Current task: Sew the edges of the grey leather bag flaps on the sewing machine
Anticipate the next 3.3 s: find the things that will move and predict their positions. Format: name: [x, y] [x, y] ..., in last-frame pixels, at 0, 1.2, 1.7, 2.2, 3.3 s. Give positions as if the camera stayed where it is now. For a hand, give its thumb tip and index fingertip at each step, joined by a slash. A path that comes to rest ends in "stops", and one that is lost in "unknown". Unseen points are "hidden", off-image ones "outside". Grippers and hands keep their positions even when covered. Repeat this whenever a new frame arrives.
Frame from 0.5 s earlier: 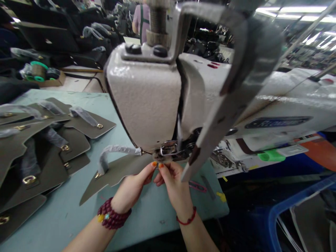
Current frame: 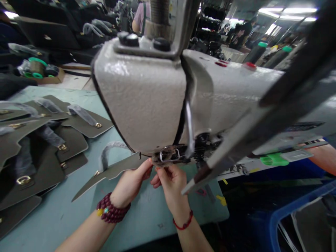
grey leather bag flap with wrapped handle: [114, 172] [126, 206] [116, 199] [132, 218] [154, 217]
left hand: [152, 158]/[145, 172] [156, 180]/[157, 192] unknown
right hand: [157, 164]/[154, 175] [168, 173]/[161, 176] [148, 165]/[142, 175] [152, 166]/[148, 182] [161, 196]/[157, 208]

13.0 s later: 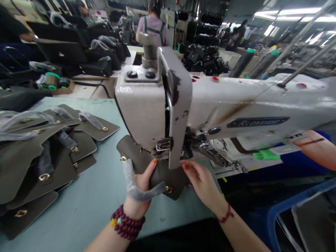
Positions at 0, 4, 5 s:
grey leather bag flap with wrapped handle: [152, 170] [145, 168] [138, 157]
left hand: [156, 160]/[152, 151] [155, 170]/[158, 178] [152, 157]/[155, 163]
right hand: [186, 164]/[181, 165] [158, 168]/[156, 180] [157, 165]/[154, 173]

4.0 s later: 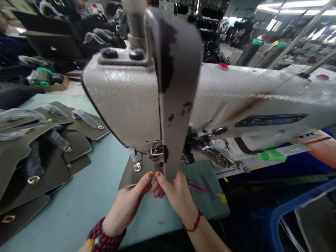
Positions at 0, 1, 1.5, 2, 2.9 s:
grey leather bag flap with wrapped handle: [142, 170] [135, 159] [129, 158] [123, 164] [108, 179]
left hand: [152, 173]/[156, 180] [149, 158]/[152, 164] [150, 163]/[151, 170] unknown
right hand: [156, 170]/[154, 183] [155, 167]/[151, 176] [155, 175]/[152, 185] [165, 173]/[165, 185] [157, 164]/[157, 179]

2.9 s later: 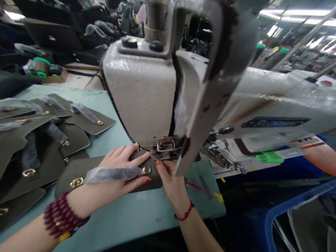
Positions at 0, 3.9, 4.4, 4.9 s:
grey leather bag flap with wrapped handle: [108, 175] hidden [122, 195] [130, 203]
right hand: [158, 161]/[156, 176] [162, 176]/[157, 189] [153, 162]/[146, 175] [150, 161]/[149, 177]

